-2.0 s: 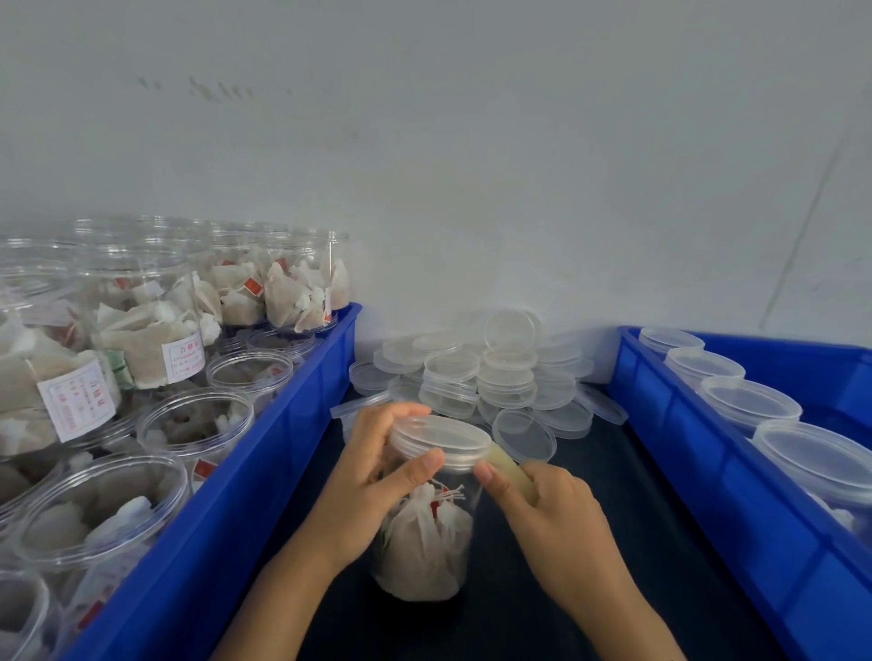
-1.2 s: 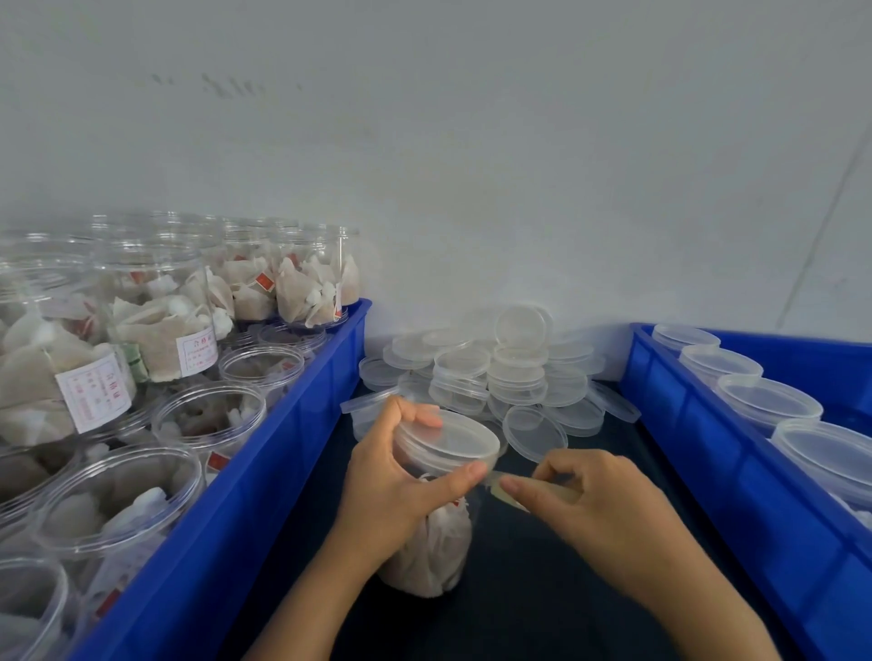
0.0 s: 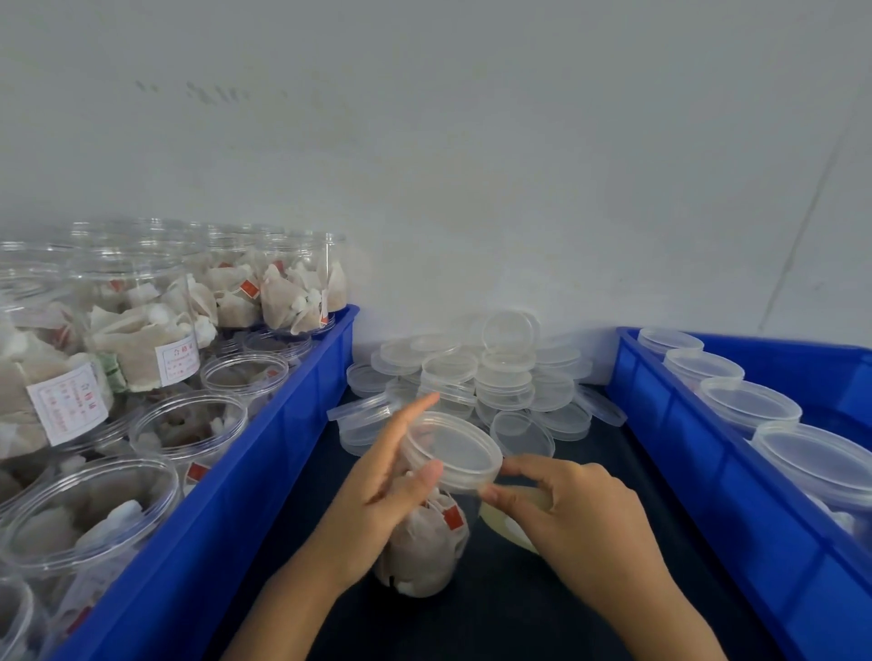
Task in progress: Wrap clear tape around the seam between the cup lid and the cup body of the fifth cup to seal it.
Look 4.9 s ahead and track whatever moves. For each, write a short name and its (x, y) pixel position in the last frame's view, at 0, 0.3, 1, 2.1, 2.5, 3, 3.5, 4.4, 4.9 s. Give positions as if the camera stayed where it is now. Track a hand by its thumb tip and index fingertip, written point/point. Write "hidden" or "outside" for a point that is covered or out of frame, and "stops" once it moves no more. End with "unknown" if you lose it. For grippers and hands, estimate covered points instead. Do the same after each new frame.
clear lidded plastic cup with white bags: (433, 507) (431, 508) (420, 535) (433, 510) (423, 508) (416, 531) (419, 540) (429, 535) (424, 521)
roll of clear yellowish tape: (526, 518) (515, 506) (519, 479) (515, 485) (499, 483) (526, 496) (513, 495) (527, 502) (514, 501)
left hand: (457, 473)/(450, 393) (481, 495)/(431, 426) (456, 499)/(435, 440) (445, 457)/(416, 383) (474, 477)/(410, 410) (449, 510)/(430, 421) (421, 506)/(431, 445) (479, 478)/(434, 437) (430, 515)/(413, 446)
right hand: (475, 483)/(474, 455) (467, 479)/(468, 449) (486, 470)/(526, 512) (470, 463)/(500, 491) (468, 479)/(479, 473) (478, 480)/(513, 494) (464, 480)/(449, 456) (495, 462)/(479, 448) (475, 481)/(464, 471)

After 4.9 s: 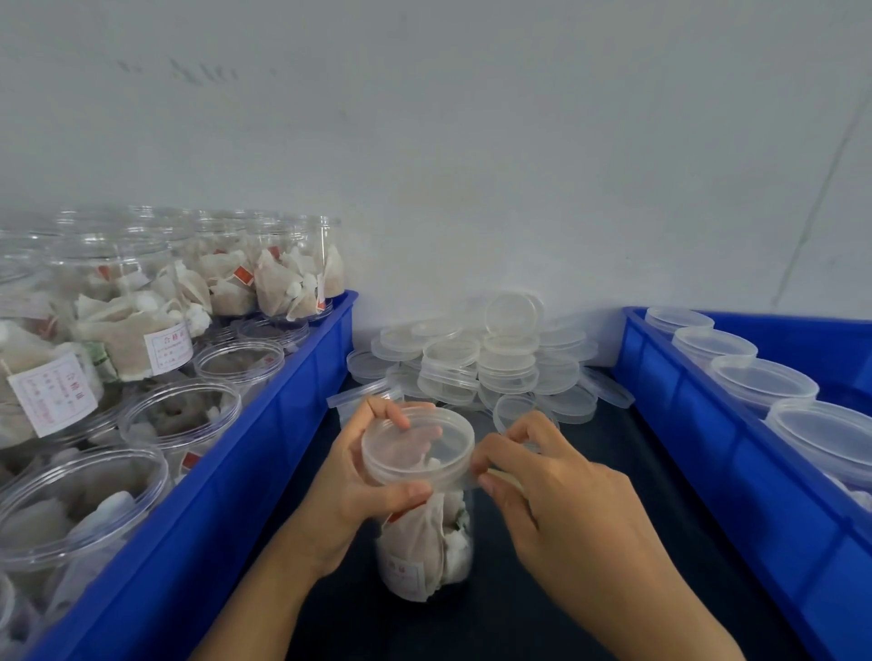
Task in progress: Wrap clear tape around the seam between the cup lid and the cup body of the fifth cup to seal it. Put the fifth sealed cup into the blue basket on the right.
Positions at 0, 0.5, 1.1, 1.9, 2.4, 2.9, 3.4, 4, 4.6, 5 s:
clear lidded plastic cup with white bags: (422, 507) (447, 509) (470, 508) (473, 507) (472, 511) (473, 512) (485, 528) (485, 522) (471, 530) (460, 516)
roll of clear yellowish tape: (515, 485) (532, 489) (561, 472) (553, 468) (549, 466) (561, 465) (599, 414) (609, 492) (599, 524) (593, 522)
left hand: (429, 501)/(410, 431) (507, 488)/(459, 378) (536, 448)/(458, 397) (530, 441)/(460, 401) (523, 446)/(460, 403) (520, 446)/(455, 401) (535, 466)/(472, 410) (535, 452)/(472, 396) (539, 406)/(482, 397) (501, 577)/(443, 423)
right hand: (474, 465)/(463, 455) (488, 471)/(493, 469) (521, 459)/(527, 462) (528, 444)/(528, 459) (525, 419)/(528, 436) (523, 418)/(516, 420) (584, 366)/(569, 361) (553, 447)/(557, 471) (526, 496)/(527, 486) (523, 474)/(501, 449)

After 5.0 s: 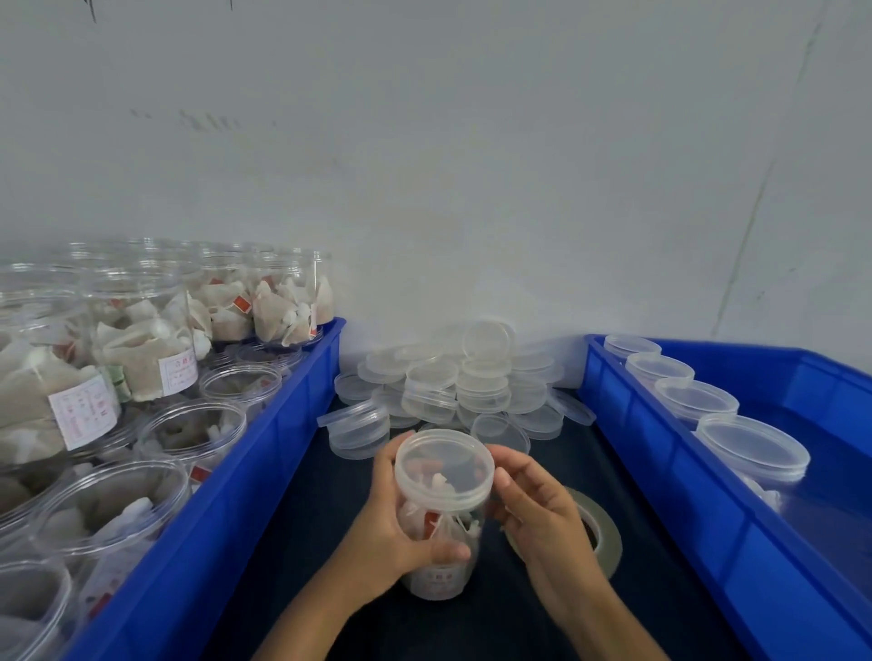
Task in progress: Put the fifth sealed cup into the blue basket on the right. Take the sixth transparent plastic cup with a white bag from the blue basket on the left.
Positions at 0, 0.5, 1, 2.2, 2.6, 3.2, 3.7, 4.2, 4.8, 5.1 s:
clear lidded plastic cup with white bags: (441, 515) (443, 517) (442, 516) (688, 309) (705, 319) (679, 361) stops
left hand: (476, 563)/(427, 437) (471, 557)/(437, 459) (441, 597)/(420, 456) (694, 342)/(651, 294) (695, 342)/(675, 308) (688, 359)/(665, 352) (633, 341)/(641, 338) (495, 432)/(501, 417) (388, 555)/(398, 531) (362, 474)/(367, 446)
right hand: (494, 478)/(476, 459) (485, 467)/(470, 461) (427, 531)/(500, 412) (661, 287)/(729, 239) (675, 305)/(735, 270) (664, 361)/(707, 348) (687, 320)/(688, 307) (485, 416)/(461, 400) (406, 539)/(376, 521) (354, 475)/(328, 470)

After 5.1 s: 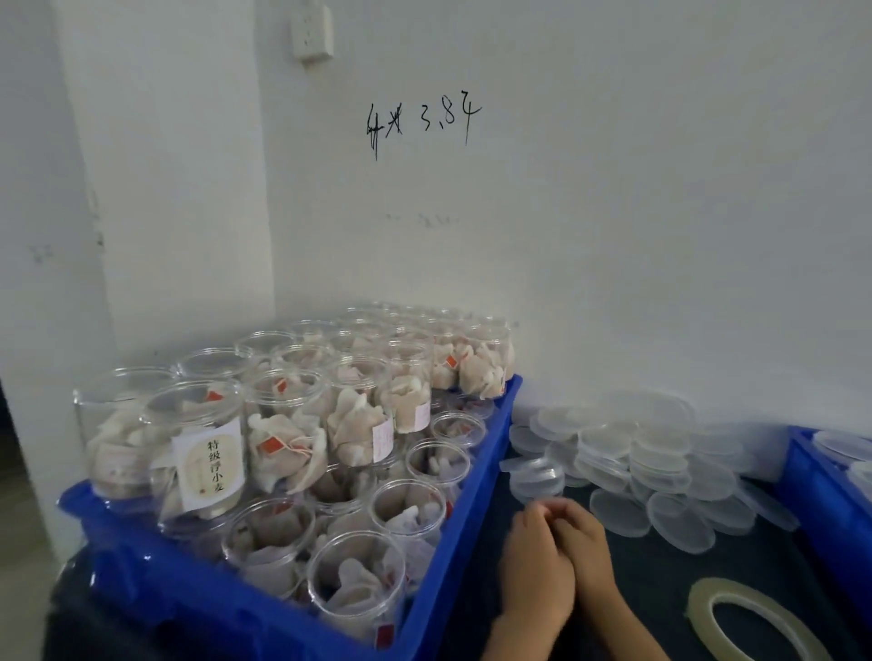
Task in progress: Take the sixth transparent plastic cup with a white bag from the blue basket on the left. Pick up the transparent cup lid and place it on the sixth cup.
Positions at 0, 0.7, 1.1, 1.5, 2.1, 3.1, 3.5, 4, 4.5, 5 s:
clear plastic cup with white bags: (358, 414) (359, 413) (366, 400) (518, 387) (626, 519) (624, 533) (624, 534) (615, 541) (610, 541) (614, 549)
round translucent plastic lid: (680, 522) (680, 522) (680, 522) (680, 522) (680, 522) (694, 517) (702, 513) (689, 542) (699, 539) (674, 537)
left hand: (560, 527)/(563, 504) (347, 385)/(343, 352) (357, 372)/(366, 375) (531, 377)/(532, 376) (658, 533)/(598, 472) (667, 595)/(608, 505) (668, 593)/(607, 504) (646, 599)/(609, 494) (631, 605)/(610, 509) (639, 614)/(630, 507)
right hand: (550, 526)/(530, 516) (365, 421)/(396, 380) (346, 405)/(401, 364) (473, 405)/(546, 357) (592, 543)/(653, 490) (635, 507)/(706, 494) (645, 516)/(697, 475) (662, 575)/(677, 475) (661, 559)/(706, 473) (664, 526)/(660, 492)

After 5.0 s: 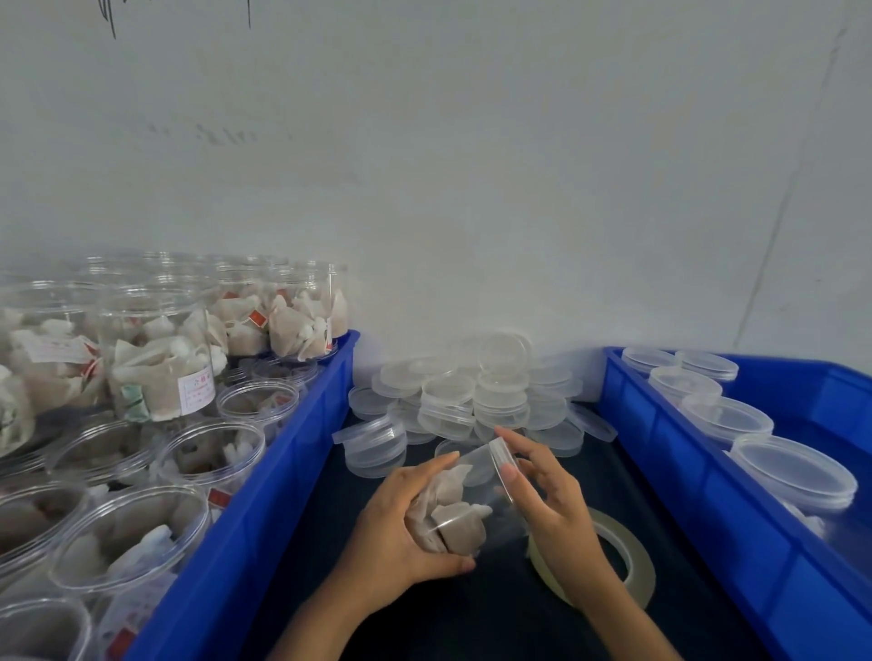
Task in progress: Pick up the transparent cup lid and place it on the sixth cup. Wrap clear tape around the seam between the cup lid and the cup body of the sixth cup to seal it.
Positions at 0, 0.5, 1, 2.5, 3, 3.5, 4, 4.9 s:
roll of clear yellowish tape: (593, 559) (593, 559) (593, 559) (593, 559) (593, 559) (593, 559) (592, 569) (529, 513)
clear plastic cup with white bags: (455, 504) (447, 503) (457, 509) (475, 500) (477, 503) (478, 504) (434, 499) (433, 489)
round translucent plastic lid: (510, 477) (507, 479) (508, 467) (510, 435) (509, 434) (484, 462) (432, 450) (431, 452)
left hand: (478, 575)/(463, 454) (460, 539)/(429, 459) (447, 479)/(488, 515) unknown
right hand: (499, 467)/(495, 430) (492, 473)/(490, 426) (493, 470)/(476, 422) (522, 459)/(510, 390) (516, 439)/(502, 397) (448, 483)/(493, 417) (529, 505)/(547, 494) (498, 542)/(514, 530)

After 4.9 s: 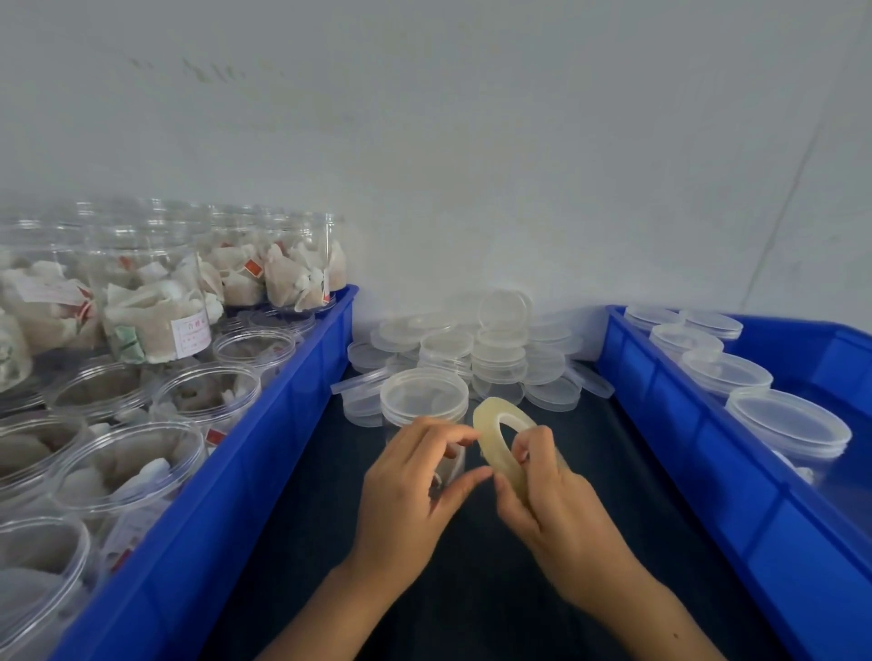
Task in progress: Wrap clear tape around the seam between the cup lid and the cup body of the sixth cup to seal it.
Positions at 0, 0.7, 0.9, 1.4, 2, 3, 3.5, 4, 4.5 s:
roll of clear yellowish tape: (518, 450) (532, 454) (539, 455) (534, 452) (549, 452) (534, 461) (574, 433) (563, 432) (518, 422)
clear plastic cup with white bags: (425, 433) (425, 433) (425, 433) (425, 433) (425, 433) (425, 433) (426, 442) (440, 476) (442, 475)
round translucent plastic lid: (424, 395) (424, 395) (424, 395) (424, 395) (424, 395) (424, 395) (423, 396) (440, 404) (444, 404)
left hand: (492, 464)/(475, 433) (484, 457)/(475, 456) (468, 456)/(463, 451) (486, 471)/(488, 458) (473, 470)/(467, 468) (461, 473)/(453, 468) (470, 460)/(410, 362) (453, 439)/(437, 396) (460, 434)/(455, 421)
right hand: (487, 481)/(504, 470) (487, 484)/(510, 467) (492, 482)/(517, 465) (493, 487)/(514, 468) (496, 470)/(516, 453) (502, 472)/(510, 504) (509, 452)/(529, 479) (527, 431)/(549, 472) (484, 407)/(495, 441)

